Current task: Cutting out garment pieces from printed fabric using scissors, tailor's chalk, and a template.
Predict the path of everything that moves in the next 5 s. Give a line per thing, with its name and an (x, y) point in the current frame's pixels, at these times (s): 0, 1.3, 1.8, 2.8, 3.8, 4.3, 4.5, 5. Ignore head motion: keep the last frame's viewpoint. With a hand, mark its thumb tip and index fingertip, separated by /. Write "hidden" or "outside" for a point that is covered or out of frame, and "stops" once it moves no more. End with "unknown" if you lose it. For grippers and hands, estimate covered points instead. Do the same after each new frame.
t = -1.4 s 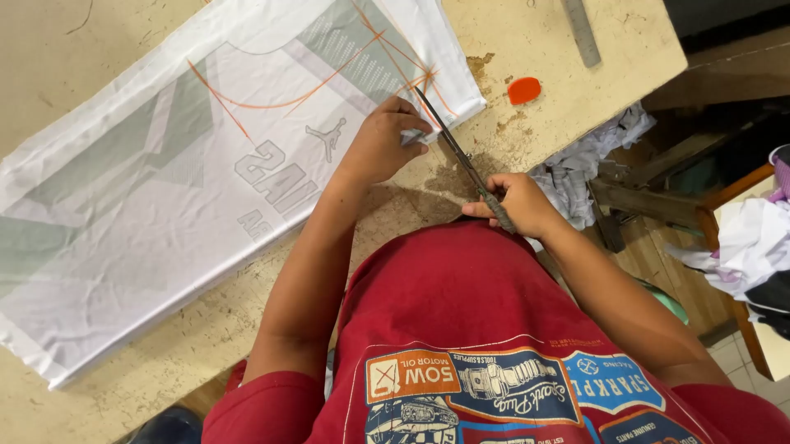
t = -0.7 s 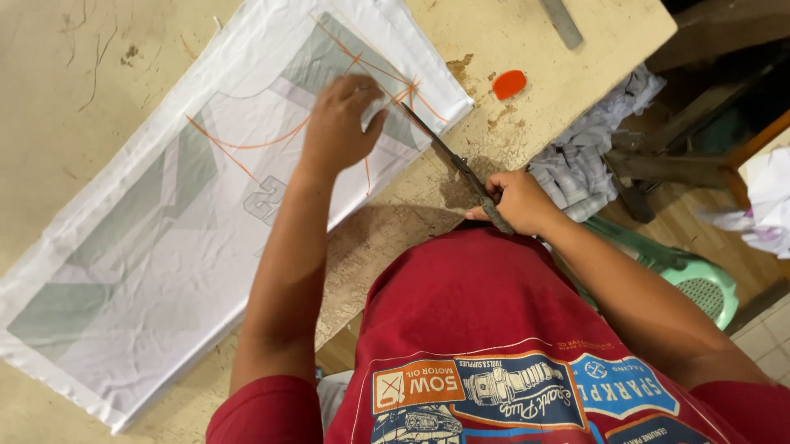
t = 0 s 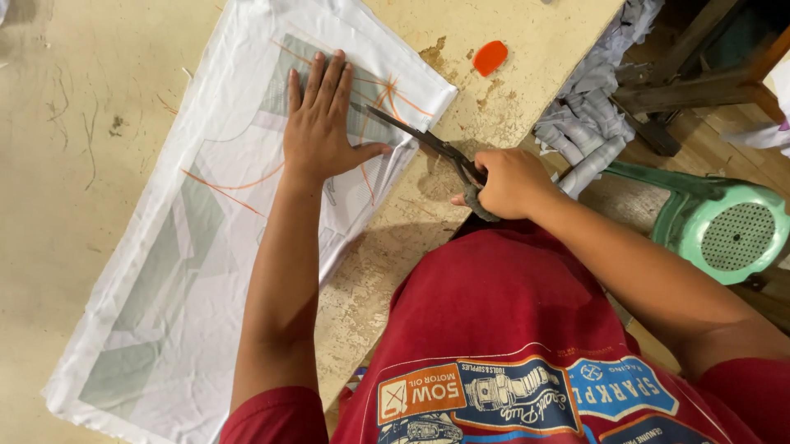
large dark tailor's scissors: (444, 150) (423, 153) (406, 134) (404, 124) (444, 102) (414, 98) (416, 95) (396, 93)
left hand: (394, 150)/(348, 64) (393, 151)/(342, 61) (388, 149)/(339, 61) (385, 153)/(340, 65) (407, 130)/(386, 130) (419, 126)/(384, 114) stops
right hand: (448, 202)/(490, 187) (420, 207)/(446, 208) (392, 185)/(423, 189) (396, 177)/(413, 177) (482, 137)/(498, 124) (448, 139)/(472, 121) (454, 139)/(473, 120) (432, 134)/(451, 116)

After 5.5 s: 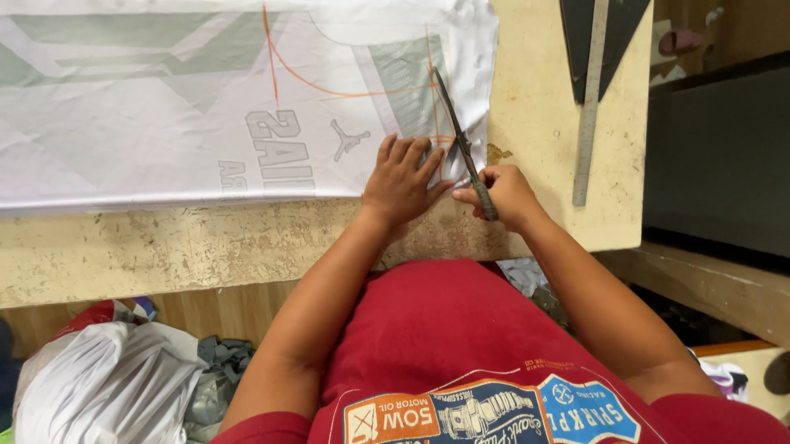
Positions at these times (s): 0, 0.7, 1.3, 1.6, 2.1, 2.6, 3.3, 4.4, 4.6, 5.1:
large dark tailor's scissors: (463, 144) (461, 128) (471, 116) (501, 90) (479, 74) (478, 81) (450, 82) (428, 91) (421, 90) (402, 98)
right hand: (451, 193)/(473, 196) (453, 177)/(475, 179) (467, 154)/(483, 152) (539, 125)/(547, 105) (523, 101)/(521, 80) (522, 96)/(531, 75) (499, 100)/(505, 75) (478, 113)/(486, 91) (467, 119)/(479, 93) (460, 104)/(458, 108)

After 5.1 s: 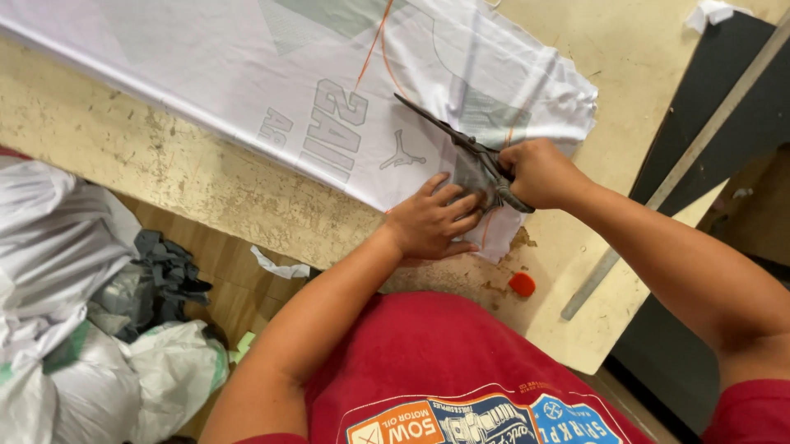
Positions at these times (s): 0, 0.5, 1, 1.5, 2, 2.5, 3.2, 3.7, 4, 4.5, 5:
large dark tailor's scissors: (467, 144) (446, 136) (433, 143) (415, 132) (394, 117) (377, 78) (367, 46) (369, 6) (380, 28) (408, 70) (546, 239)
left hand: (480, 248)/(480, 214) (475, 250)/(465, 228) (346, 143)/(343, 122) (336, 139)/(341, 118) (336, 142)/(341, 119) (333, 140)/(339, 117) (315, 130)/(333, 119) (313, 133)/(334, 121) (313, 131)/(335, 119) (320, 146)/(334, 134) (330, 157)/(334, 141)
right hand: (516, 182)/(511, 183) (493, 190)/(479, 183) (428, 200)/(457, 196) (432, 199)/(424, 189) (397, 182)/(398, 176) (365, 144)/(375, 146) (360, 123)/(356, 120) (325, 61)/(357, 96) (362, 83)/(365, 96) (357, 108)/(379, 126) (494, 256)/(504, 266)

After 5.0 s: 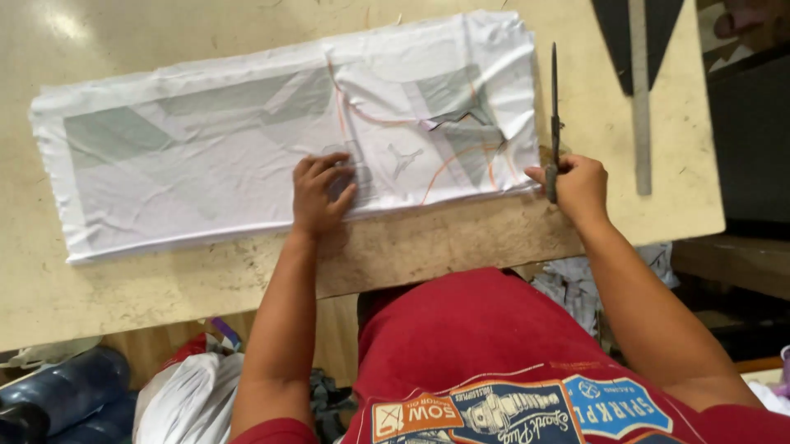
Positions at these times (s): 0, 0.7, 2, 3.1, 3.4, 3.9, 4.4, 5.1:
large dark tailor's scissors: (555, 126) (598, 83) (592, 81) stops
white fabric offcut: (413, 72) (413, 72) (422, 67) (437, 282) (468, 309) hidden hidden hidden
left hand: (356, 186)/(352, 174) (408, 197)/(386, 179) (451, 213)/(426, 191) (426, 285)/(446, 257) (427, 318)/(444, 273) (405, 264)/(410, 247) (435, 220)/(431, 202) (410, 173)/(395, 157)
right hand: (529, 174)/(545, 177) (572, 134)/(595, 135) (484, 68)/(490, 62) (439, 268)/(431, 235) (467, 303)/(472, 279) (650, 244)/(689, 246) (491, 120)/(498, 118) (481, 139)/(485, 123)

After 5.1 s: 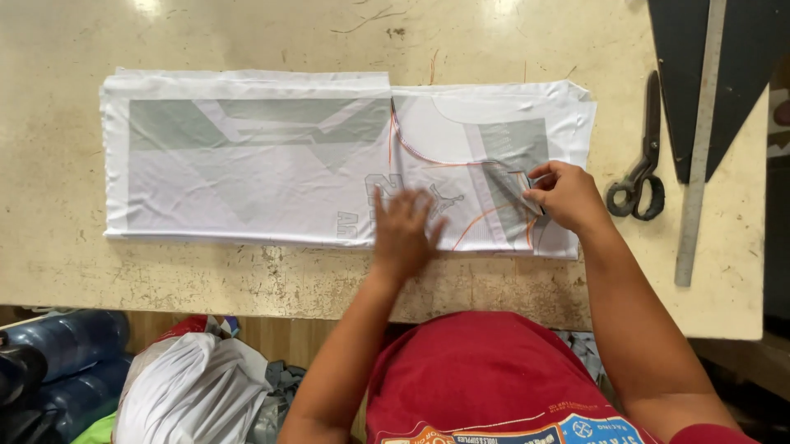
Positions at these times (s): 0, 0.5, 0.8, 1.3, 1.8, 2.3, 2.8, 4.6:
folded white printed jersey fabric: (346, 164) (334, 163) (335, 165) (345, 170) (353, 177) stops
left hand: (448, 218)/(435, 198) (424, 183)/(390, 145) (431, 174)/(389, 133) (437, 175)/(406, 129) (482, 275)/(476, 248) (482, 276)/(480, 255) (486, 281)/(482, 253) (476, 280)/(471, 258)
right hand: (524, 198)/(531, 182) (538, 189)/(543, 182) (536, 184)/(549, 172) (543, 184)/(552, 172) (540, 189)/(551, 170) (571, 189)/(562, 167) (525, 210)/(538, 169) unknown

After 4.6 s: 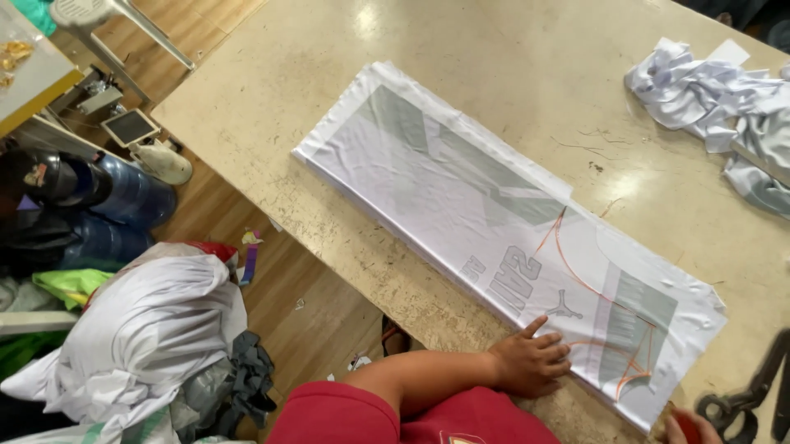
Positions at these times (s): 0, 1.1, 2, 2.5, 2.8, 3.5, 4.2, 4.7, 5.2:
orange tailor's chalk: hidden (610, 242) (580, 256) (577, 211) (578, 234) (586, 255) (685, 409) (664, 414) (657, 428)
left hand: (562, 389)/(565, 367) (578, 388)/(582, 363) (584, 281)/(574, 257) (581, 280)/(573, 259) (583, 278)/(575, 255) (583, 283)/(574, 259) (586, 295)/(580, 249) (617, 406)/(616, 397) (610, 397)/(611, 390)

